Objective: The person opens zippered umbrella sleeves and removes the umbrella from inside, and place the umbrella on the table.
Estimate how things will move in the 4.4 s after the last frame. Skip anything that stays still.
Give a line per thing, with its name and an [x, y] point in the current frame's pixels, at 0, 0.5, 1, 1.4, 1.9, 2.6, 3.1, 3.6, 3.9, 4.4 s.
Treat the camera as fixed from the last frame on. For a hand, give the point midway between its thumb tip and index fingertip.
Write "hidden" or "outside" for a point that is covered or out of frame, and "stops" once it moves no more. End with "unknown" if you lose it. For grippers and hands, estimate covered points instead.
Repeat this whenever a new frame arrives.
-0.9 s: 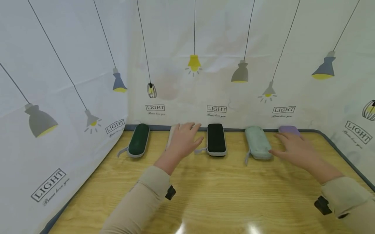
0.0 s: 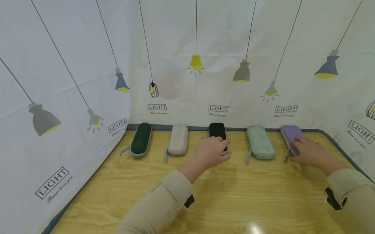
purple zippered umbrella case: [294, 139] [294, 140] [294, 142] [295, 146] [295, 152] [286, 161] [280, 165] [273, 167] [269, 169] [258, 172]
left hand: [227, 147] [235, 154] [239, 161] [239, 163] [247, 170] [252, 172] [253, 173] [245, 174] [241, 174] [229, 173]
right hand: [286, 149] [290, 147] [290, 150] [288, 156] [285, 164] [274, 173] [265, 175] [257, 178] [253, 178] [242, 180]

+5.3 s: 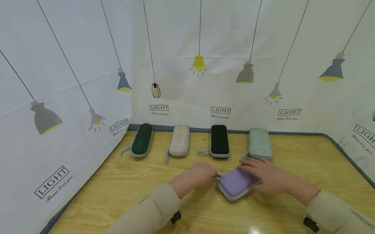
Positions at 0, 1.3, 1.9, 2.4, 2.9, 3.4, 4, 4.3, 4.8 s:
purple zippered umbrella case: [243, 180] [239, 187] [245, 189] [249, 188] [250, 186] [246, 185] stops
left hand: [214, 177] [204, 181] [209, 181] [216, 181] [220, 179] [225, 183] [226, 188] stops
right hand: [241, 174] [245, 183] [248, 187] [254, 186] [251, 181] [247, 180] [241, 173] [244, 173] [237, 175]

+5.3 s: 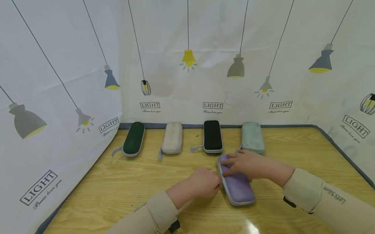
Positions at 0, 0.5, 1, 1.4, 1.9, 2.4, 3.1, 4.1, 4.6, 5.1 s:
left hand: [216, 184] [209, 184] [204, 181] [203, 180] [206, 180] [214, 181] [220, 182] [221, 183] [217, 187] [218, 184]
right hand: [233, 174] [238, 177] [242, 175] [243, 177] [245, 179] [244, 179] [241, 177] [241, 180] [233, 180] [237, 175]

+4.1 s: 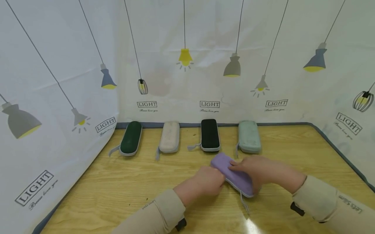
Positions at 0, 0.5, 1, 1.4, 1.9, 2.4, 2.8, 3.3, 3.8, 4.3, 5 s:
purple zippered umbrella case: [234, 174] [232, 175] [231, 174] [231, 175] [232, 178] [230, 180] [232, 178] [232, 179] [232, 179] [229, 180] [223, 180]
left hand: [218, 181] [214, 185] [216, 182] [221, 190] [216, 187] [208, 172] [207, 168] [206, 166] [209, 166] [213, 174] [210, 177]
right hand: [238, 177] [231, 178] [234, 172] [227, 164] [230, 173] [229, 177] [227, 176] [228, 173] [223, 169] [219, 166] [213, 165]

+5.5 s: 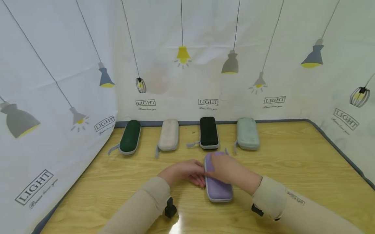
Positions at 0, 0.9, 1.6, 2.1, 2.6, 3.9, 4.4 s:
purple zippered umbrella case: [218, 177] [218, 176] [221, 176] [222, 177] [224, 177] stops
right hand: [208, 164] [207, 190] [214, 188] [217, 179] [219, 178] [219, 188] [220, 188]

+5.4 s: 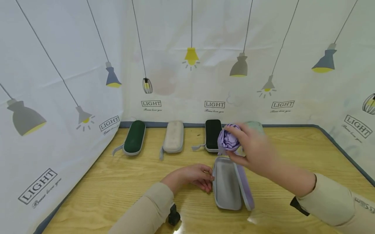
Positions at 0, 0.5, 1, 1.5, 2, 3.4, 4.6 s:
purple zippered umbrella case: [231, 183] [232, 184] [232, 183] [232, 183] [232, 183] [248, 182] [279, 178]
folded purple umbrella: [230, 138] [259, 134] [258, 166] [258, 179] [257, 180] [270, 179] [311, 174]
left hand: [212, 176] [212, 179] [213, 179] [212, 179] [213, 179] [229, 177] [257, 168]
right hand: [224, 137] [253, 118] [249, 143] [248, 159] [249, 157] [264, 190] [301, 181]

